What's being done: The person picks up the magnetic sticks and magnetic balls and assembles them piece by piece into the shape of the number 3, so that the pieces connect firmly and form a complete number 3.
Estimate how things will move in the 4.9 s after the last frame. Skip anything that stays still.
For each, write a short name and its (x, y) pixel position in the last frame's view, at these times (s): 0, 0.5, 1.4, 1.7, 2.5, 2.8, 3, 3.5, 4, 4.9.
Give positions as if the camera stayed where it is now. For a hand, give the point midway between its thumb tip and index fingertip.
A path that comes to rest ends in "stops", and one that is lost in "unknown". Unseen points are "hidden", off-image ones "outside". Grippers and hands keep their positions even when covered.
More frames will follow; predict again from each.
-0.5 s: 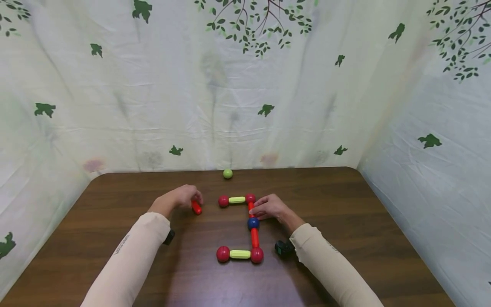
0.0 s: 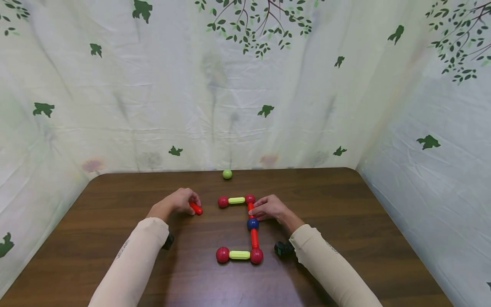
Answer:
red magnetic stick: (196, 208) (198, 208) (212, 216) (222, 222) (237, 226) stops
left hand: (189, 211) (193, 211) (205, 220) (214, 224) (229, 228) (232, 227) (232, 227) (232, 227) (224, 208) (224, 173)

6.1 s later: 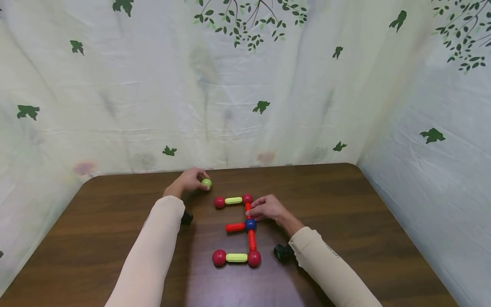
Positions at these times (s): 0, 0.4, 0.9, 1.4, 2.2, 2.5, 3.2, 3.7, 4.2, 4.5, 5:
green magnetic ball: (206, 183) (194, 194) (193, 212) (200, 224) (214, 230) (215, 230) stops
left hand: (202, 185) (191, 195) (189, 214) (195, 227) (207, 233) (210, 231) (213, 231) (213, 227) (208, 246) (211, 258) (209, 238)

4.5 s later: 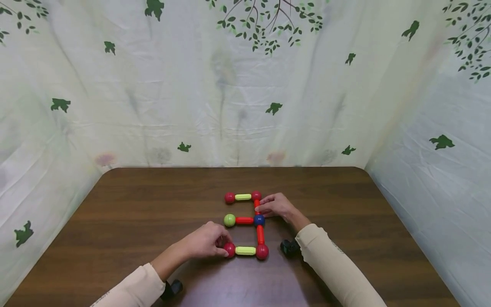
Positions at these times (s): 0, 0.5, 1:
left hand: (223, 249) (220, 230) (222, 223)

